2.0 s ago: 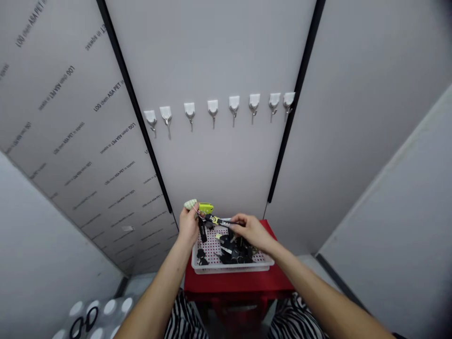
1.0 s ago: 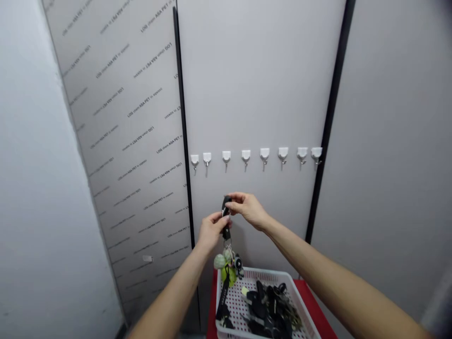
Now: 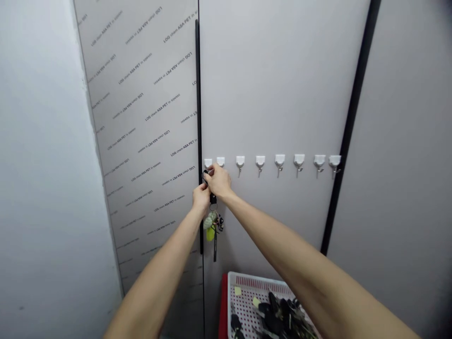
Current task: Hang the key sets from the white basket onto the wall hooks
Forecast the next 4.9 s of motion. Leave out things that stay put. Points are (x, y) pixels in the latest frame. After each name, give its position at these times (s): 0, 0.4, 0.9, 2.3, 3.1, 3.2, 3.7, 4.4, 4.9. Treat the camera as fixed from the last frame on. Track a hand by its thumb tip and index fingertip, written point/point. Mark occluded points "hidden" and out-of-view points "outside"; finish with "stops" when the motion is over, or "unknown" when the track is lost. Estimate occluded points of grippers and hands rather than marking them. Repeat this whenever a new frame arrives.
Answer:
car key fob with leather strap: hidden hidden hidden (267, 326) (263, 282) (269, 292) (253, 246) (224, 195) (225, 200)
left hand: (215, 183)/(214, 186) (214, 181)/(213, 183) (210, 211)/(205, 200) outside/(263, 324) (263, 291)/(262, 284) (269, 300)/(268, 290) (257, 253)/(258, 247) (227, 195)/(231, 196) (227, 205)/(229, 203)
right hand: (207, 174)/(208, 171) (207, 174)/(211, 170) (240, 223)/(239, 219) outside/(281, 328) (274, 283)/(266, 296) (275, 272)/(265, 278) (247, 226)/(246, 235) (221, 181)/(222, 186) (221, 185)/(226, 191)

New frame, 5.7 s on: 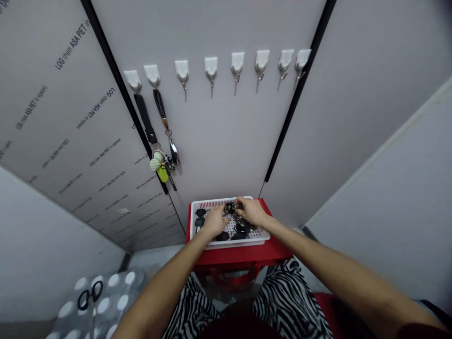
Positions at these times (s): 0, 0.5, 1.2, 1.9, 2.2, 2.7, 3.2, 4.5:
key set with brass bells: (242, 216) (249, 225) (249, 225) (249, 225) (243, 222) (242, 220) (232, 190) (194, 134)
left hand: (229, 219)/(227, 206) (221, 193)/(218, 201) (231, 221)/(231, 208) (218, 218)/(219, 210) (221, 220)/(224, 212) (223, 219)/(226, 209) (221, 186)/(226, 186) (183, 105)/(180, 102)
right hand: (238, 211)/(236, 205) (233, 195)/(233, 199) (234, 211)/(229, 208) (252, 223)/(250, 223) (245, 233)/(246, 228) (247, 216)/(240, 214) (237, 177)/(235, 170) (183, 105)/(184, 112)

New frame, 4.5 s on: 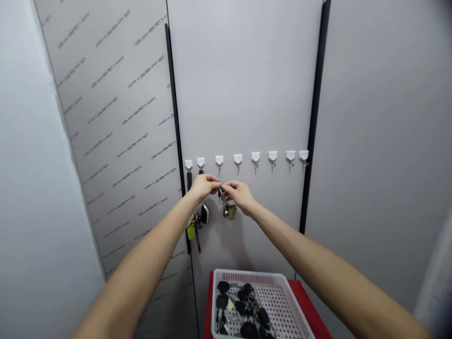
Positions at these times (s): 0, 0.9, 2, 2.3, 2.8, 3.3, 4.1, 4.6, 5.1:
key set with brass bells: (227, 204) (220, 188) stops
black keys with silver clip: hidden hidden hidden (275, 326) (275, 326) (275, 326) (258, 278) (253, 216) (244, 189)
left hand: (221, 185)/(219, 184) (230, 258)/(233, 253) (247, 308)/(246, 303) (245, 291)/(248, 281) (252, 255)/(252, 256) (244, 259)/(244, 263) (256, 282)/(257, 272) (256, 218)/(254, 210) (243, 179)/(245, 185)
right hand: (222, 186)/(221, 190) (249, 268)/(244, 264) (258, 306)/(251, 301) (255, 286)/(256, 290) (255, 242)/(259, 251) (255, 270)/(255, 273) (258, 262)/(260, 267) (251, 202)/(250, 203) (245, 172)/(248, 169)

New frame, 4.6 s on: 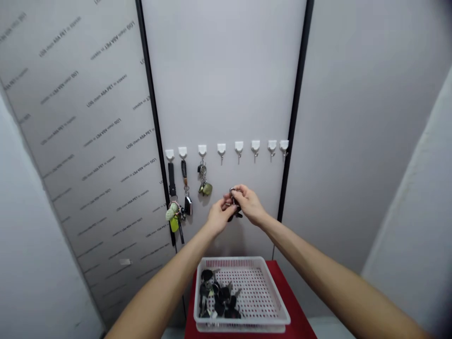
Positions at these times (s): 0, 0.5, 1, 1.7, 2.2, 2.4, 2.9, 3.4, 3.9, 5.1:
black keys with silver clip: (234, 205) (226, 179) stops
bunch of black and silver keys: hidden hidden hidden (223, 290) (225, 262) (231, 248) (240, 175) (239, 169) stops
bunch of black-headed keys: hidden hidden hidden hidden (231, 304) (231, 304) (231, 304) (231, 304) (229, 301) (251, 199)
left hand: (237, 207)/(235, 199) (225, 169)/(227, 175) (222, 190)/(221, 184) (218, 293)/(222, 291) (226, 256)/(225, 260) (231, 238)/(230, 242) (237, 174)/(239, 169) (235, 180)/(236, 172) (225, 310)/(227, 301) (244, 203)/(245, 199)
right hand: (232, 192)/(231, 192) (227, 162)/(230, 159) (230, 170)/(227, 166) (224, 298)/(225, 291) (230, 258)/(225, 258) (232, 240)/(231, 245) (244, 165)/(244, 168) (243, 160)/(242, 163) (235, 295)/(230, 287) (253, 191)/(252, 196)

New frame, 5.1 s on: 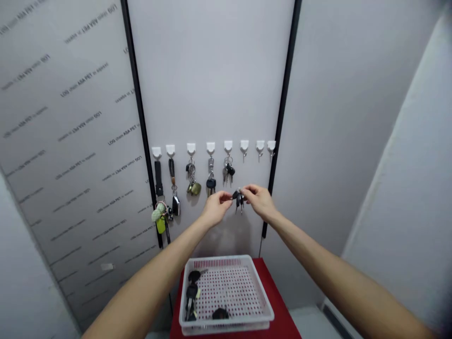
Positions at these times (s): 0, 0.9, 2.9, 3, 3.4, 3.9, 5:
bunch of black-headed keys: (239, 198) (242, 165) stops
black-headed keys on ring: (194, 281) (194, 281) (263, 163) (264, 163) (261, 166) stops
pair of black-headed keys: (220, 314) (220, 314) (220, 314) (220, 314) (220, 314) hidden (251, 214)
left hand: (231, 202)/(233, 198) (224, 263)/(227, 250) (252, 177)/(256, 168) (254, 176)/(258, 167) (252, 183)/(255, 173) unknown
right hand: (241, 190)/(239, 195) (241, 213)/(236, 207) (262, 156)/(258, 162) unknown

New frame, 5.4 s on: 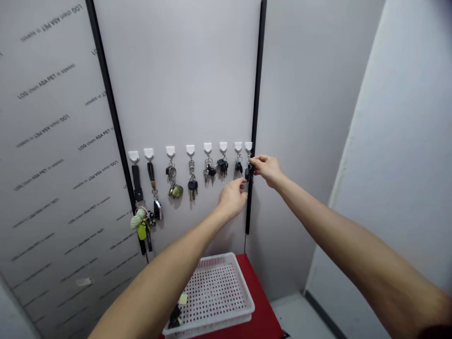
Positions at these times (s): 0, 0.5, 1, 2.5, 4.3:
black strap key set with green charms: (140, 210) (140, 210) (140, 210) (130, 201) hidden
car key fob with leather strap: (155, 192) (155, 192) (155, 192) (138, 170) hidden
key set with brass bells: (173, 183) (173, 183) (173, 183) (173, 183) (215, 290)
black keys with silver clip: (192, 181) (192, 181) (192, 181) (195, 154) (214, 274)
bunch of black and silver keys: (209, 171) (209, 171) (209, 171) (192, 161) hidden
left hand: (244, 194)/(247, 182) (240, 192)/(242, 182) (208, 217)/(202, 202) (134, 161)/(132, 158) (218, 286)/(216, 280)
right hand: (249, 160)/(250, 163) (253, 154)/(252, 156) (230, 205)/(227, 192) (191, 145)/(188, 150) (222, 271)/(218, 267)

